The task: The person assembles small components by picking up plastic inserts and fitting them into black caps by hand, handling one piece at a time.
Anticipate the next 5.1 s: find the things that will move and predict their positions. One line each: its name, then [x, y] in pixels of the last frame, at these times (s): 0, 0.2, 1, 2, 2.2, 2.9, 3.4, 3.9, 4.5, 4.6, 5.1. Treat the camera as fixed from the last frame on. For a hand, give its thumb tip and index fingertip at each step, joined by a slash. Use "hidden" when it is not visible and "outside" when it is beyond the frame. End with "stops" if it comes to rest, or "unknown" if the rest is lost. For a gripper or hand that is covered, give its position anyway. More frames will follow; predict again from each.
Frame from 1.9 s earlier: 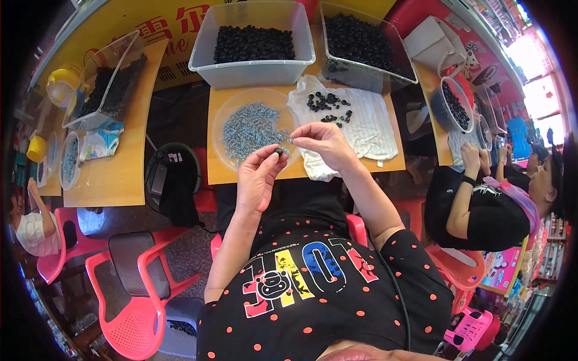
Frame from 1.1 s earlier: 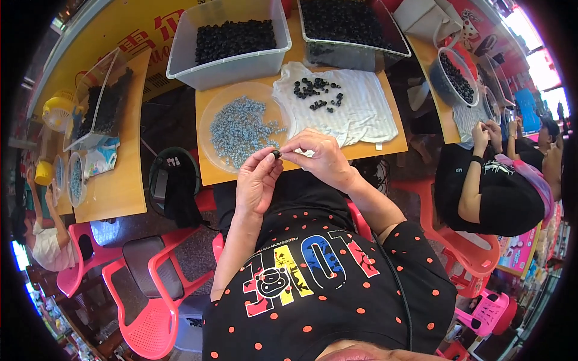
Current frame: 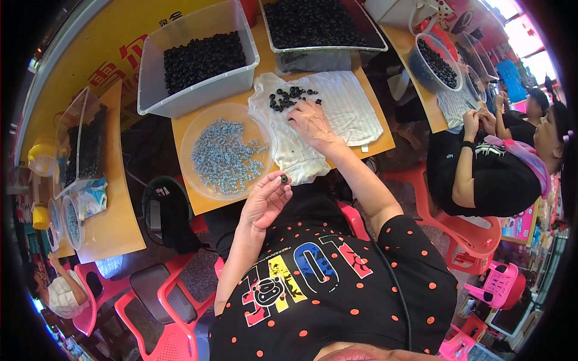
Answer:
round black cap: [284, 179] [280, 171] [272, 155] [281, 171] [285, 177] [286, 192] [278, 171] [279, 173] [281, 182] [282, 184] [283, 190]
small black plastic plug: hidden [293, 119] [288, 144] hidden hidden hidden [282, 171] [282, 174] hidden hidden hidden
left hand: [277, 179]/[281, 172] [272, 173]/[277, 164] [264, 159]/[266, 151] [276, 169]/[271, 152] [278, 177]/[275, 161] [281, 189]/[281, 167] [272, 175]/[272, 166] [275, 177]/[272, 169] [275, 183]/[271, 168] [275, 185]/[271, 167] [279, 192]/[274, 176]
right hand: [293, 122]/[291, 117] [294, 122]/[292, 118] [290, 147]/[290, 141] [284, 178]/[275, 164] [286, 185]/[278, 176] [289, 200]/[286, 187] [285, 177]/[287, 166] [287, 177]/[292, 172] [286, 188]/[280, 172] [285, 194]/[274, 177] [286, 199]/[274, 189]

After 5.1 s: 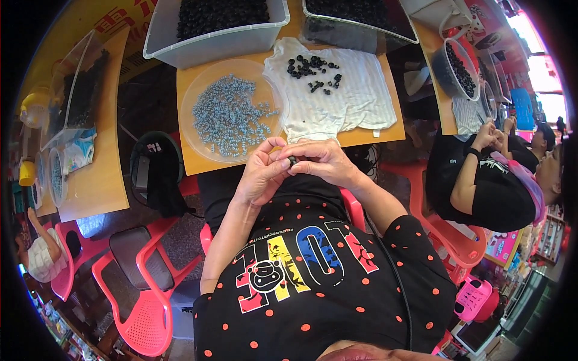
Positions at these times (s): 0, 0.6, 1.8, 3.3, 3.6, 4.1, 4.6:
round black cap: [292, 160] [279, 101] hidden hidden hidden hidden hidden
round black cap: hidden hidden [296, 85] [246, 138] [271, 123] hidden hidden
small blue plastic insert: hidden hidden hidden [256, 101] [279, 122] [319, 119] [313, 120]
left hand: [286, 161]/[283, 143] [269, 101]/[271, 88] [270, 123]/[273, 117] [243, 139]/[245, 127] [272, 125]/[274, 112] [314, 123]/[316, 118] [310, 123]/[311, 119]
right hand: [293, 170]/[282, 158] [321, 131]/[311, 119] [299, 93]/[298, 67] [265, 104]/[261, 98] [285, 122]/[281, 112] [327, 120]/[319, 118] [322, 122]/[323, 117]

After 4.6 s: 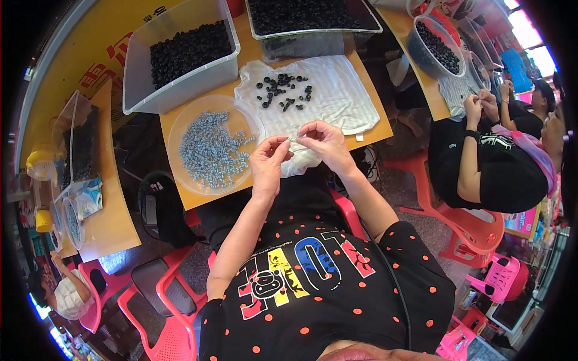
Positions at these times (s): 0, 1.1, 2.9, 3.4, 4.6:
round black cap: hidden [297, 151] [295, 158] [287, 155] [276, 148]
small blue plastic insert: [289, 139] [299, 149] hidden hidden hidden
small black plastic plug: hidden hidden hidden [299, 106] [279, 150]
left hand: [287, 143]/[287, 138] [294, 154]/[296, 148] [289, 159]/[292, 154] [280, 158]/[284, 152] [270, 154]/[271, 144]
right hand: [299, 139]/[299, 134] [304, 149]/[302, 144] [310, 153]/[308, 142] [304, 110]/[303, 103] [285, 154]/[284, 147]

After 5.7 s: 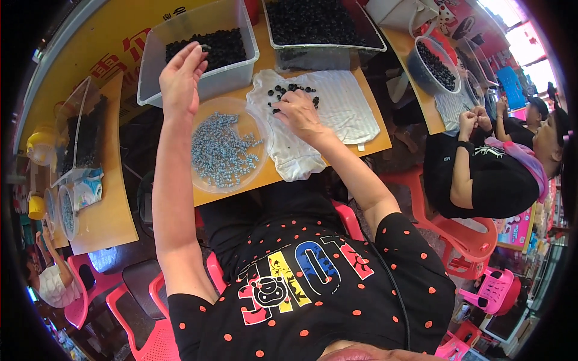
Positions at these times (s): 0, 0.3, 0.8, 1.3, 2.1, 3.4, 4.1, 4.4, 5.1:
round black cap: [275, 111] [279, 118] [290, 146] [290, 150] [290, 153] [295, 158] [284, 151] [279, 151] [289, 163]
small blue plastic insert: hidden hidden hidden [310, 137] [296, 152] hidden hidden hidden hidden
small black plastic plug: hidden hidden hidden hidden hidden hidden [288, 137] [288, 147] [292, 166]
left hand: [200, 51]/[201, 46] [257, 120]/[254, 108] [282, 143]/[286, 136] [283, 153]/[287, 144] [284, 155]/[286, 147] [287, 160]/[292, 153] [276, 155]/[281, 147] [270, 155]/[273, 146] [281, 160]/[282, 146]
right hand: [278, 115]/[276, 108] [283, 124]/[280, 117] [317, 133]/[315, 127] [315, 141]/[313, 136] [303, 156]/[303, 152] [296, 114]/[295, 110] [294, 137]/[287, 131] [294, 151]/[288, 144] [293, 171]/[289, 157]

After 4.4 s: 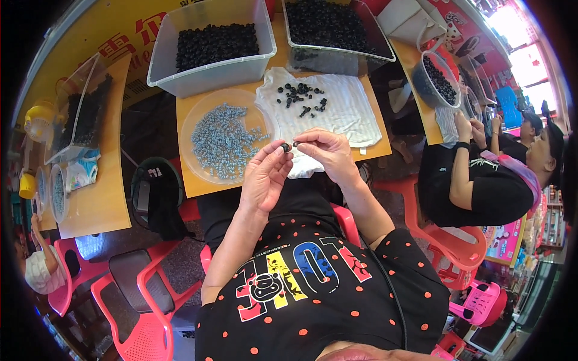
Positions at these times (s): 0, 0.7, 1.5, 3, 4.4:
round black cap: [285, 147] [295, 160] [273, 128] hidden hidden
round black cap: hidden hidden hidden [290, 100] [264, 161]
small black plastic plug: [295, 143] [298, 162] hidden hidden hidden
left hand: [277, 150]/[280, 142] [288, 156]/[288, 142] [264, 126]/[268, 114] [254, 179]/[256, 169] [259, 164]/[259, 160]
right hand: [301, 148]/[296, 141] [299, 167]/[295, 154] [378, 204]/[337, 193] [294, 104]/[293, 97] [269, 149]/[264, 141]

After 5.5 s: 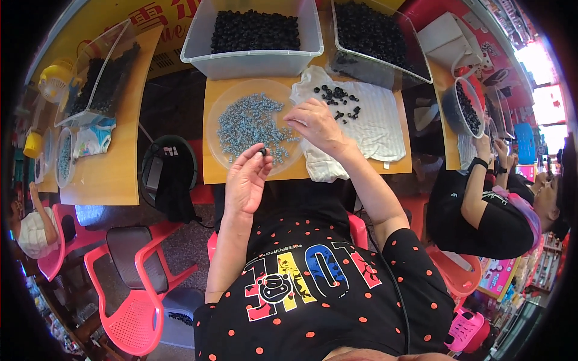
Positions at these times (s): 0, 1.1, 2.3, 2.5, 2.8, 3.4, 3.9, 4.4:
round black cap: [263, 152] [250, 160] [299, 153] [304, 155] [307, 159] [305, 143] [309, 147] [311, 150]
small blue plastic insert: hidden [275, 139] [304, 150] hidden hidden hidden hidden hidden
small black plastic plug: hidden hidden hidden hidden hidden [322, 135] [318, 148] [316, 152]
left hand: [257, 156]/[260, 146] [244, 165]/[246, 154] [293, 154]/[294, 146] [296, 157]/[298, 151] [299, 160]/[303, 154] [299, 144]/[301, 138] [303, 149]/[304, 140] [304, 153]/[306, 144]
right hand: [292, 123]/[291, 118] [281, 140]/[278, 136] [308, 162]/[308, 152] [325, 144]/[324, 133] [327, 111]/[326, 106] [325, 140]/[328, 133] [321, 153]/[326, 149] [318, 158]/[325, 153]

